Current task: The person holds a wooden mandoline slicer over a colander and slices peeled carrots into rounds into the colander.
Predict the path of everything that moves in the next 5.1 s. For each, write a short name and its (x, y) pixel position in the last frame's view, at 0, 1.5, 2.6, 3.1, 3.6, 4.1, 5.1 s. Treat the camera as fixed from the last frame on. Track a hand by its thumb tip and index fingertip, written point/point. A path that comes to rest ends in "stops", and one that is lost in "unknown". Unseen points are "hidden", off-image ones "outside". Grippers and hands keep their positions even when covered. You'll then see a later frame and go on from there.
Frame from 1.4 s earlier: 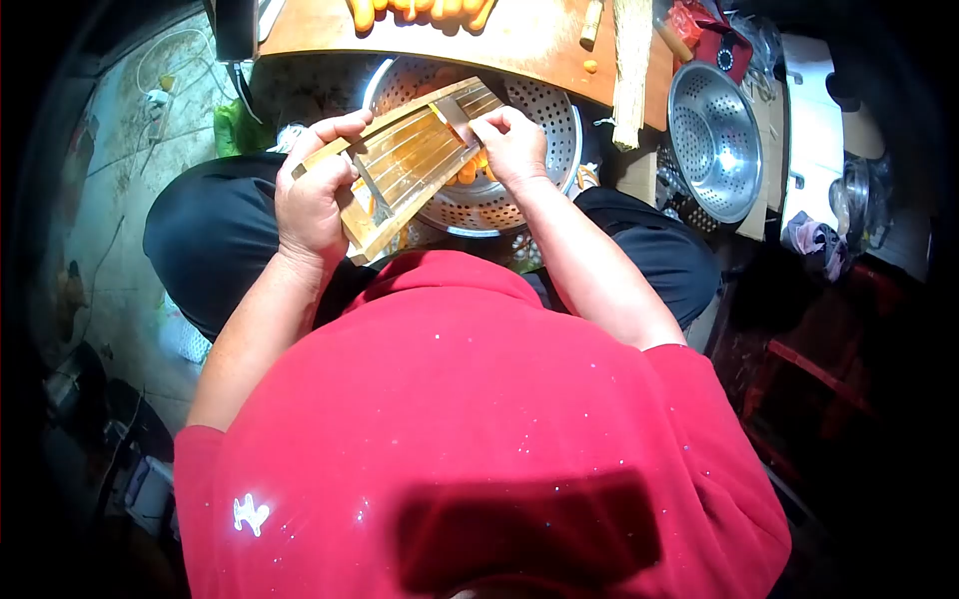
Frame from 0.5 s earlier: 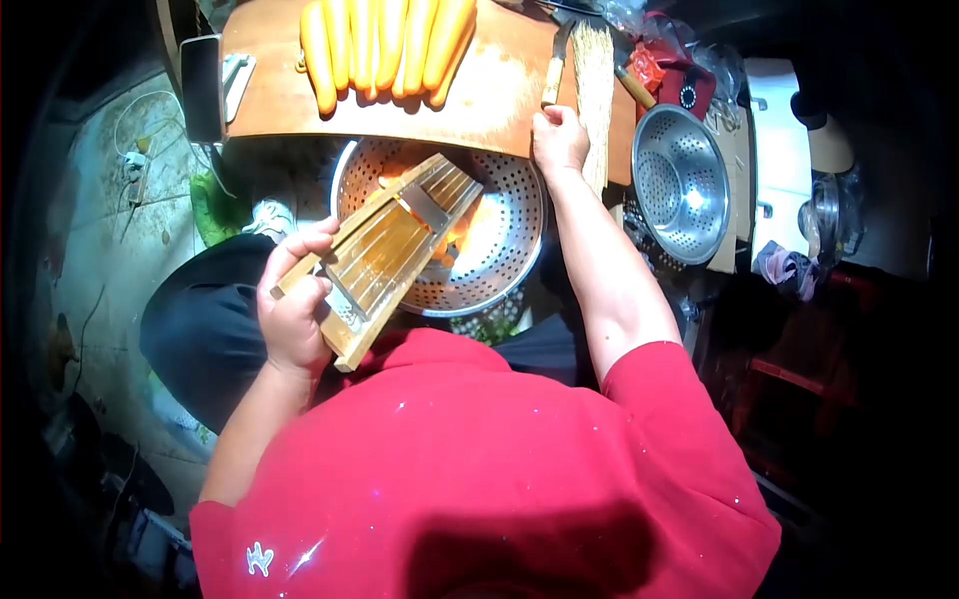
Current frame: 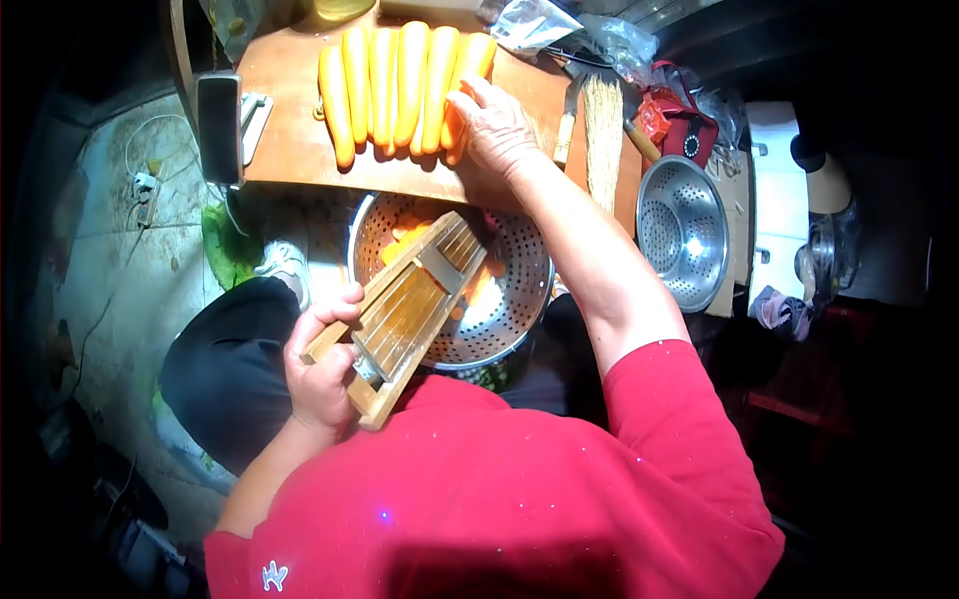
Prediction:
wooden mandoline slicer: (405, 311) (403, 336) (401, 330) (403, 332) (406, 335) (403, 336) (394, 340)
peeled carrot: (472, 75) (505, 333) (502, 323) (497, 322) (507, 289) (511, 280) (476, 350)
right hand: (455, 108)/(459, 90) (489, 279)/(487, 255) (453, 309)/(461, 271) (455, 305)/(465, 273) (462, 274)/(470, 258) (467, 267)/(473, 255) (427, 336)/(441, 299)

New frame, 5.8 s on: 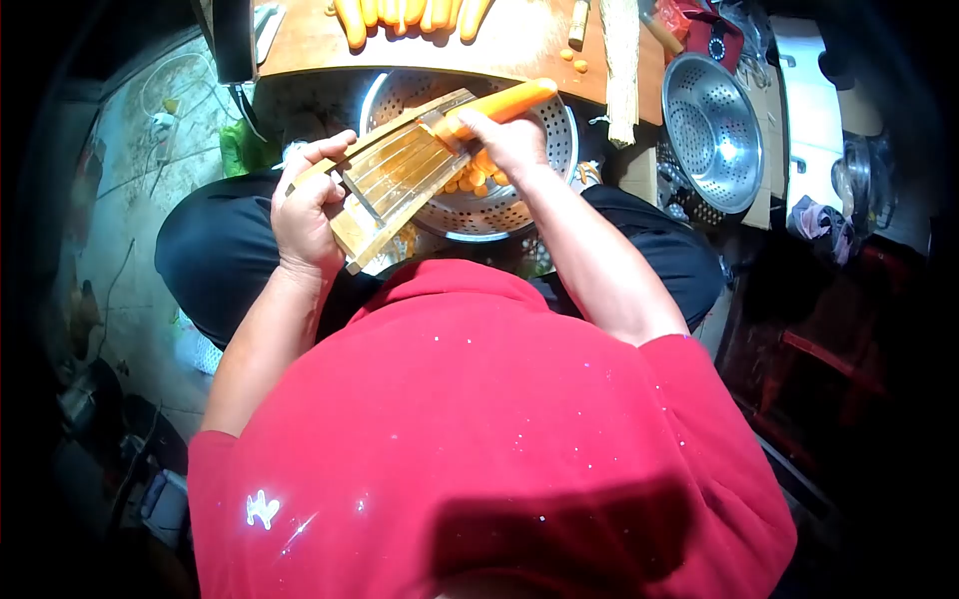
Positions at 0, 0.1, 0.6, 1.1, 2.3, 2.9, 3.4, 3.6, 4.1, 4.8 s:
peeled carrot: (498, 108) (470, 130) (461, 144) (489, 117) (473, 131) (459, 139) (487, 116) (477, 122) (448, 146) (488, 116)
right hand: (461, 117)/(472, 118) (424, 153)/(440, 132) (413, 172)/(428, 144) (447, 136)/(457, 125) (452, 146)/(461, 127) (431, 155)/(446, 134) (460, 125)/(475, 122) (450, 135)/(462, 124) (414, 170)/(430, 143) (462, 122)/(476, 122)

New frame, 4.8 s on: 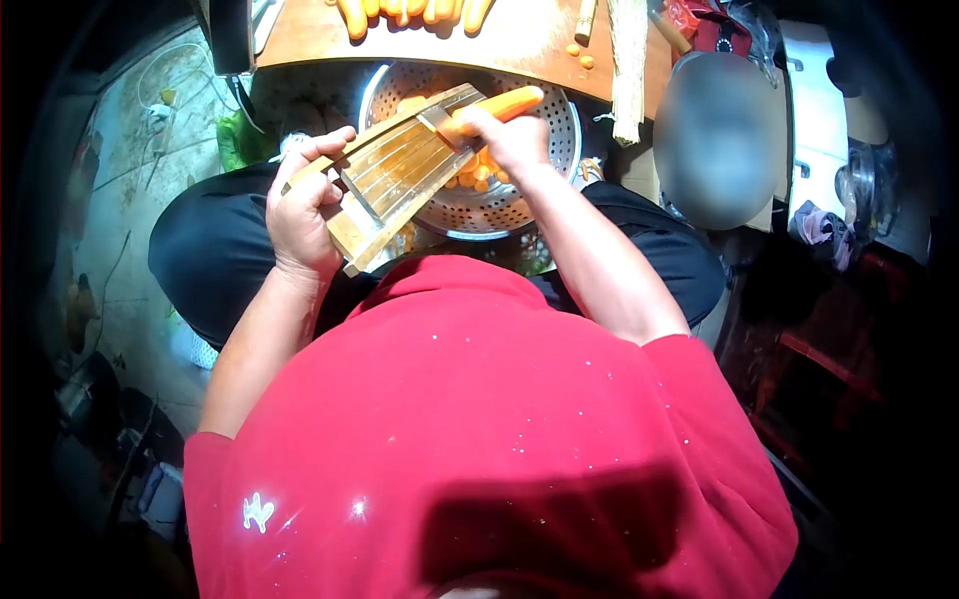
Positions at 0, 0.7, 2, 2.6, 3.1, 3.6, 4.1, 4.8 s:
peeled carrot: (491, 111) (488, 115) (452, 137) (479, 118) (501, 111) (495, 108) (476, 119) (492, 111)
right hand: (465, 117)/(479, 117) (452, 125)/(471, 129) (439, 147)/(458, 129) (458, 124)/(479, 116) (476, 112)/(493, 108) (468, 112)/(488, 107) (449, 127)/(468, 121) (480, 110)/(500, 101)

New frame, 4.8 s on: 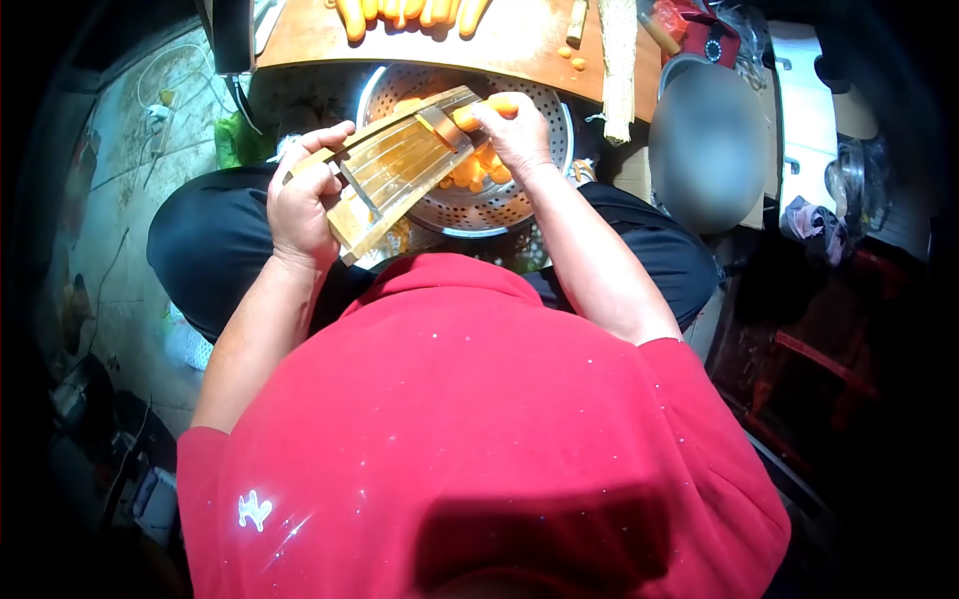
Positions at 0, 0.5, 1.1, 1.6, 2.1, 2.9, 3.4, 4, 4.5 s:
peeled carrot: (485, 111) (459, 122) (430, 137) (456, 123) (471, 114) (455, 127) (472, 116) (443, 132) (430, 148)
right hand: (474, 109)/(494, 101) (456, 117)/(472, 106) (434, 132)/(451, 116) (452, 121)/(470, 111) (467, 110)/(486, 107) (445, 129)/(469, 120) (457, 117)/(479, 115) (430, 130)/(455, 125) (416, 151)/(444, 136)

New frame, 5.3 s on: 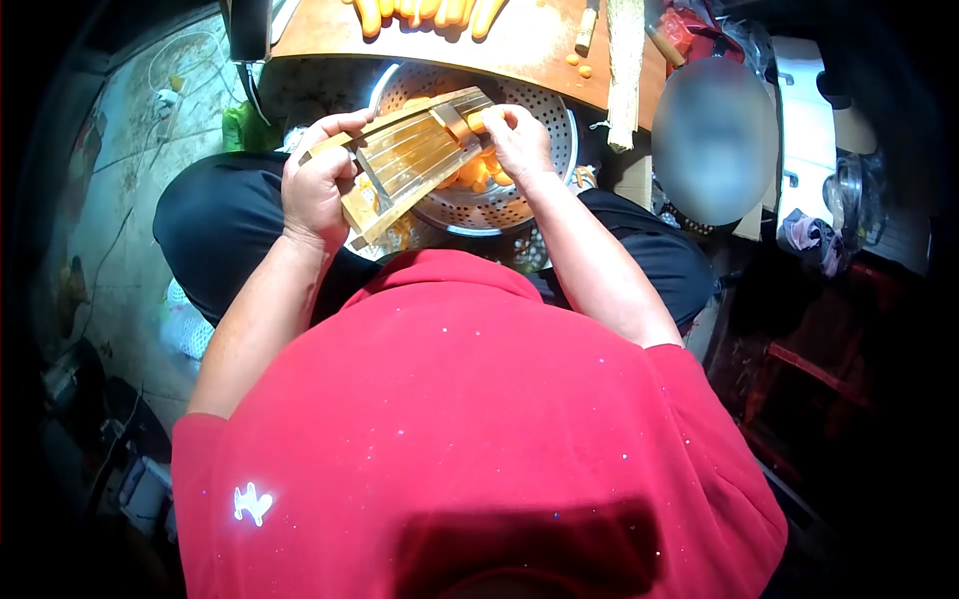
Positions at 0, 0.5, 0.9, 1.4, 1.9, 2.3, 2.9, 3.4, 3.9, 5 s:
peeled carrot: (478, 121) (474, 121) (458, 125) (471, 119) (464, 127) (461, 124) (438, 140) (431, 143) (442, 137) (467, 122)
right hand: (484, 115)/(490, 118) (482, 117)/(489, 112) (469, 125)/(468, 123) (477, 113)/(477, 120) (471, 123)/(468, 130) (471, 122)/(472, 128) (449, 135)/(458, 140) (439, 140)/(454, 145) (445, 134)/(461, 144) (475, 113)/(478, 122)

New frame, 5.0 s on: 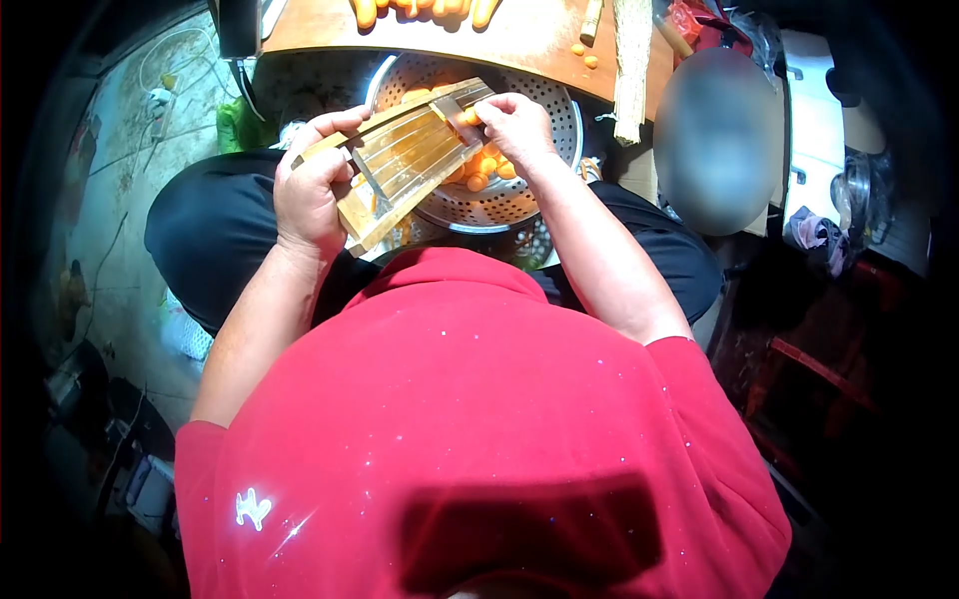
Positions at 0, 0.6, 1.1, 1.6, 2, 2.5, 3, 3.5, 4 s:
wooden mandoline slicer: (403, 154) (400, 157) (400, 156) (401, 157) (398, 157) (412, 151) (422, 144) (403, 155) (433, 133)
peeled carrot: (469, 115) (442, 138) (442, 135) (448, 132) (455, 124) (482, 116) (601, 41) (611, 37) (611, 37)
left hand: (339, 158)/(358, 115) (340, 167)/(358, 119) (341, 162)/(359, 119) (339, 167)/(356, 118) (340, 160)/(358, 119) (342, 162)/(361, 117) (341, 161)/(359, 115) (298, 183)/(321, 120) (234, 179)/(267, 95)
right hand: (476, 107)/(480, 115) (450, 140)/(454, 130) (452, 137)/(457, 130) (456, 133)/(461, 127) (465, 127)/(467, 125) (485, 117)/(488, 114) (603, 45)/(605, 46) (624, 97)/(618, 96) (622, 121)/(615, 116)

